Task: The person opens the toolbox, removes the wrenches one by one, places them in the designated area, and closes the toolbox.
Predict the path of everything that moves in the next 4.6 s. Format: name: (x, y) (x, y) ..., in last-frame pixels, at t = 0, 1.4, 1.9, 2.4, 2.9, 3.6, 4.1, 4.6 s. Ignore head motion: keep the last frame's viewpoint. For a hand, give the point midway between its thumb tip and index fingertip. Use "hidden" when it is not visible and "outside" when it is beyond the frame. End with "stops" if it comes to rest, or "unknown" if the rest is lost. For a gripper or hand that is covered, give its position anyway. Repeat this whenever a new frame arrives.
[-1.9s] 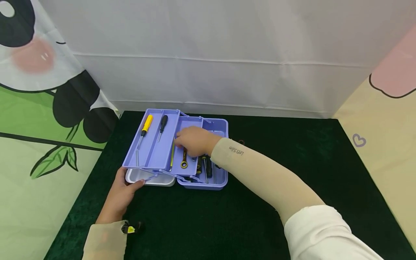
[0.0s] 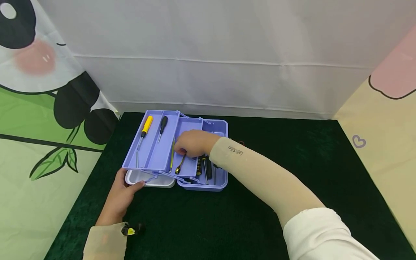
gold combination wrench: (185, 157) (207, 158) (226, 158) (246, 161) (252, 156) (258, 158) stops
right hand: (181, 155) (202, 158) (220, 159) (235, 162) (245, 158) (251, 157) stops

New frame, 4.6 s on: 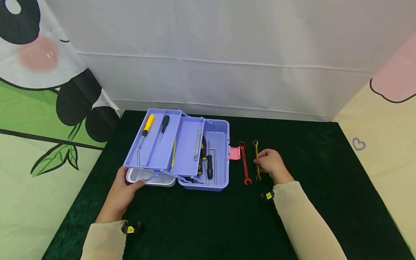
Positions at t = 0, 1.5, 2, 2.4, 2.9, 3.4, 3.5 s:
gold combination wrench: (257, 160) (255, 144) stops
right hand: (250, 158) (242, 142) (213, 138) (191, 144) (188, 142) (186, 145) (186, 145)

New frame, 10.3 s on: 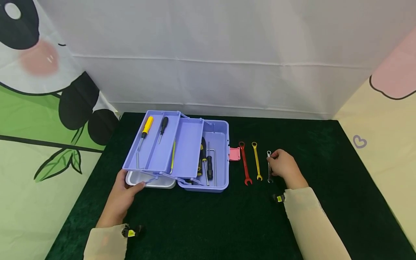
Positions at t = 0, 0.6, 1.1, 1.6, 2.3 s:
right hand: (263, 158) (243, 159) (217, 174) stops

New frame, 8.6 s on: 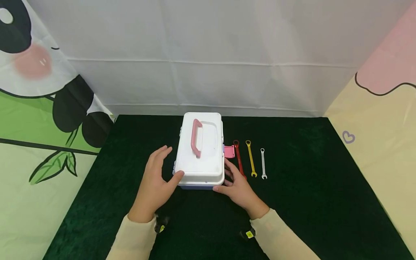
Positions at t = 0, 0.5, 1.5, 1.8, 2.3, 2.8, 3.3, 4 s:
right hand: (212, 170) (218, 164) (232, 143) (231, 142) (227, 141) (226, 140) (221, 139) (219, 136)

